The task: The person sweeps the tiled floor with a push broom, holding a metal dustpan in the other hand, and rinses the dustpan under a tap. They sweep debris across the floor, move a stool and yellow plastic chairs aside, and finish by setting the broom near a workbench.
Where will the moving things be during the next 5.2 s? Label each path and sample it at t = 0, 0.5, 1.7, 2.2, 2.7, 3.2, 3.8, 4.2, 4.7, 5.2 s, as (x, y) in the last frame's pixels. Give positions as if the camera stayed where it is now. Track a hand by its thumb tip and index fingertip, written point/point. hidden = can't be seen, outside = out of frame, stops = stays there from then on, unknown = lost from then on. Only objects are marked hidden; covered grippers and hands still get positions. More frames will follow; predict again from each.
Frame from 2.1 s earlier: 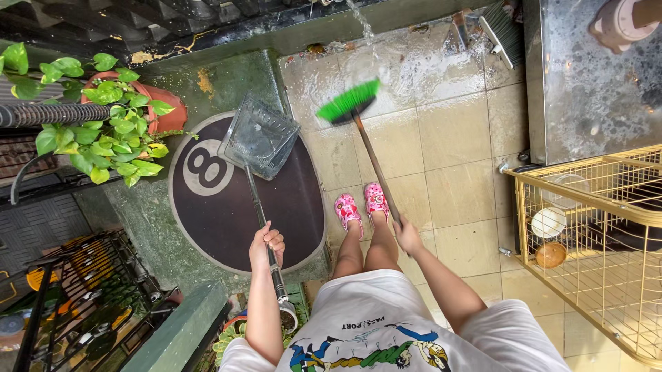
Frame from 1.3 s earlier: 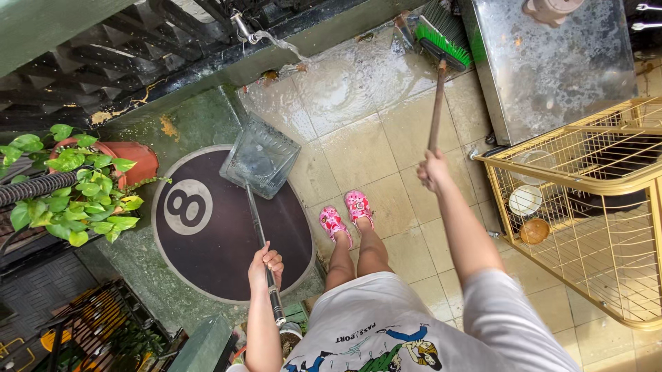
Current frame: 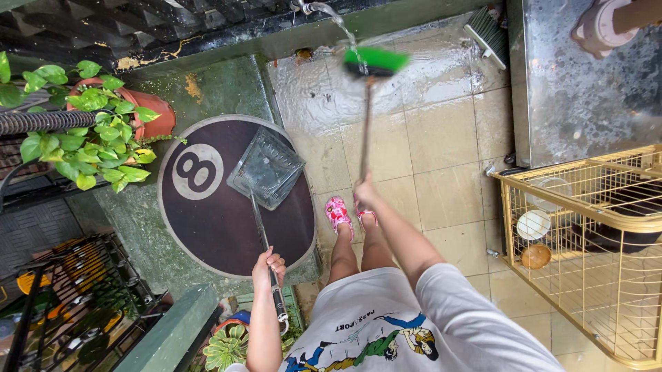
green push broom with wooden handle: (367, 114) (363, 146) (388, 174) (428, 174) (435, 182) (428, 183) (411, 115) (453, 183) (459, 110) (485, 175)
long-handled metal dustpan: (261, 184) (258, 183) (269, 190) (335, 127) (372, 96) (360, 94) (329, 117) (342, 116) (357, 114) (357, 111)
left hand: (268, 244)/(270, 248) (269, 248)/(271, 252) (275, 254)/(277, 255) (320, 175)/(324, 176) (357, 146)/(363, 146) (341, 146)/(346, 145) (304, 173)/(310, 171) (316, 168)/(321, 168) (332, 158)/(336, 159) (347, 141)/(345, 145)
right hand: (354, 172)/(366, 158) (394, 228)/(397, 212) (424, 263)/(427, 244) (426, 239)/(435, 227) (439, 249)/(444, 237) (426, 259)/(433, 248) (418, 179)/(424, 170) (452, 251)/(457, 240) (451, 166)/(451, 161) (464, 229)/(468, 228)

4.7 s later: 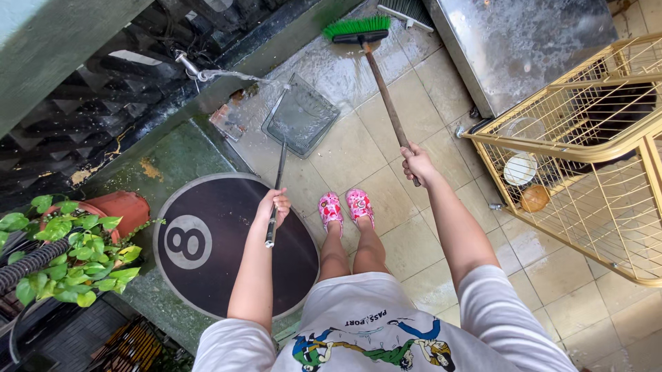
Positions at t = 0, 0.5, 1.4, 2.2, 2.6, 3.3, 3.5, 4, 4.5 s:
green push broom with wooden handle: (384, 90) (435, 141) (410, 138) (402, 133) (399, 135) (397, 138) (399, 141) (418, 233) (446, 351)
long-handled metal dustpan: (294, 131) (291, 128) (296, 108) (295, 103) (295, 103) (295, 103) (298, 107) (337, 117) (415, 195)
metal tap handle: (181, 58) (181, 58) (181, 58) (181, 58) (187, 61) (187, 71) (187, 71) (187, 71) hidden
left hand: (284, 184)/(287, 183) (290, 163)/(289, 168) (287, 123)/(284, 130) (218, 89)/(182, 75) (209, 89)/(212, 94) (304, 129)/(302, 142) (309, 137)/(310, 137) (306, 185)/(306, 183) (364, 228)/(365, 228)
right hand: (398, 146)/(398, 140) (436, 200)/(439, 198) (408, 188)/(409, 186) (397, 181)/(401, 180) (393, 189)/(395, 188) (384, 192)/(389, 192) (388, 197)/(393, 197) (406, 289)/(402, 287) (415, 371)/outside

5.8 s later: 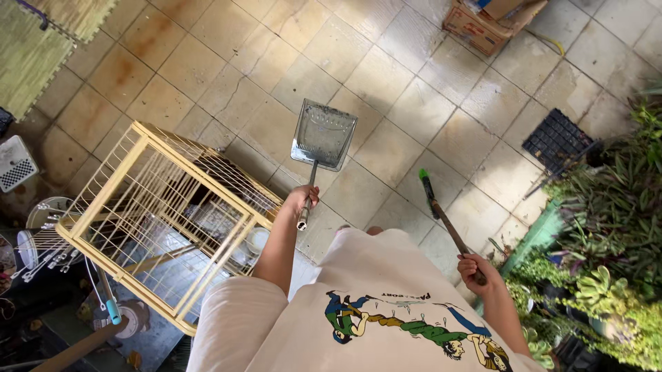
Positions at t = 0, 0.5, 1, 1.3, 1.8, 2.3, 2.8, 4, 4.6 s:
green push broom with wooden handle: (444, 218) (427, 151) (376, 50) (345, 7) outside outside outside outside outside
long-handled metal dustpan: (321, 147) (276, 106) (232, 44) outside outside outside outside outside outside
left hand: (326, 184)/(324, 183) (279, 124)/(280, 125) (232, 56)/(232, 55) outside outside outside outside outside outside
right hand: (462, 249)/(458, 252) (440, 171)/(444, 174) (396, 80)/(404, 82) (367, 39)/(367, 41) (351, 1)/(358, 2) outside outside outside outside

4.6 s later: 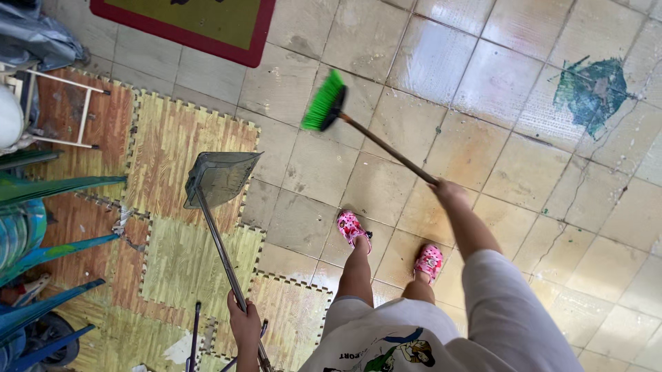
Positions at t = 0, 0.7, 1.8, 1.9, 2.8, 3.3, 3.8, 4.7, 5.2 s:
green push broom with wooden handle: (368, 134) (512, 174) (661, 245) outside (407, 18) (653, 167) (577, 36) (594, 99) outside
long-handled metal dustpan: (213, 194) (242, 139) (244, 104) (264, 90) (295, 20) outside outside outside outside
left hand: (248, 300)/(228, 290) (255, 239)/(238, 226) (247, 199)/(231, 187) (256, 183)/(242, 169) (269, 118)/(254, 101) (289, 85)/(276, 68) (332, 59)/(317, 38) (324, 27)/(310, 12) (319, 48)/(303, 37)
right hand: (420, 180)/(433, 179) (578, 261)/(590, 280) unknown

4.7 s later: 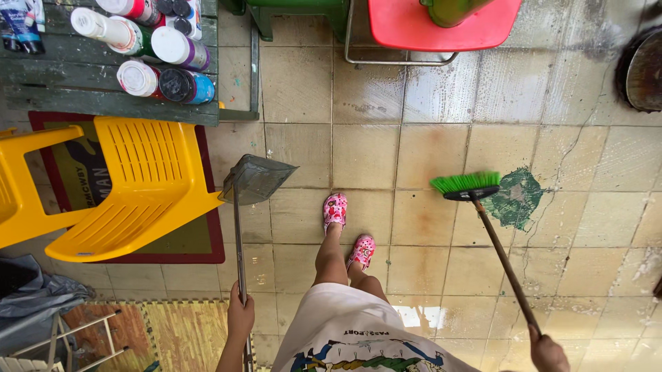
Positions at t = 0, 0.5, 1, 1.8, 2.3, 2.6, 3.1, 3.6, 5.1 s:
green push broom with wooden handle: (493, 238) (340, 188) (319, 96) (450, 259) (436, 145) (424, 244) (500, 130) (482, 197) (433, 281)
long-handled metal dustpan: (249, 190) (245, 207) (240, 225) (287, 174) (280, 164) (287, 157) (349, 130) (414, 137) (566, 164)
left hand: (251, 295)/(237, 279) (252, 315)/(239, 301) (247, 332)/(236, 318) (253, 269)/(245, 248) (236, 260)/(229, 237) (246, 246)/(240, 225) (295, 224)/(290, 199) (348, 201)/(344, 179) (509, 144)/(513, 141)
right hand: (527, 319)/(538, 340) (367, 257)/(376, 268) (338, 160)/(351, 167) (440, 347)/(438, 361) (414, 215)/(404, 232) (407, 326)/(394, 344) (472, 193)/(462, 206) (439, 288)/(427, 292) (390, 295)/(367, 292)

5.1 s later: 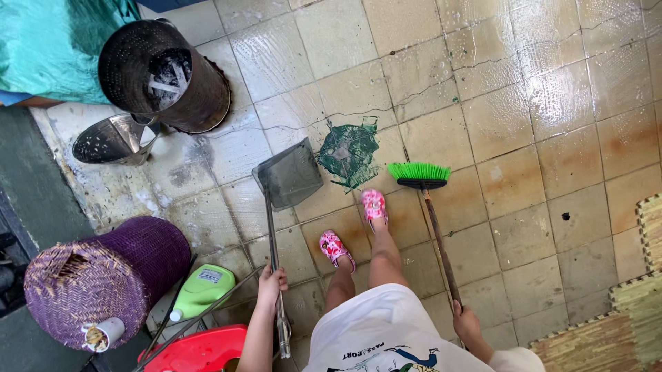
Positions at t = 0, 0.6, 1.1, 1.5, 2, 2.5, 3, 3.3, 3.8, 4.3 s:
green push broom with wooden handle: (434, 224) (398, 34) (467, 177) (549, 297) (501, 173) outside (513, 95) (572, 260) (553, 210) (544, 32)
long-handled metal dustpan: (281, 188) (296, 134) (306, 119) (316, 72) (321, 40) (306, 35) (314, 37) (388, 15) outside (335, 7)
left hand: (284, 271)/(281, 264) (294, 218)/(291, 214) (291, 188)/(288, 185) (290, 141)/(289, 137) (286, 108)/(285, 104) (283, 101)/(282, 100) (284, 79)/(282, 79) (348, 55)/(346, 54) (411, 49)/(409, 47) (336, 55)/(333, 57)
right hand: (453, 295)/(456, 310) (407, 100)/(409, 113) (485, 255)/(487, 272) (521, 321)/(520, 329) (478, 189)/(478, 190) outside (506, 171)/(501, 171) (543, 289)/(535, 295) (508, 223)/(508, 228) (532, 58)/(535, 64)

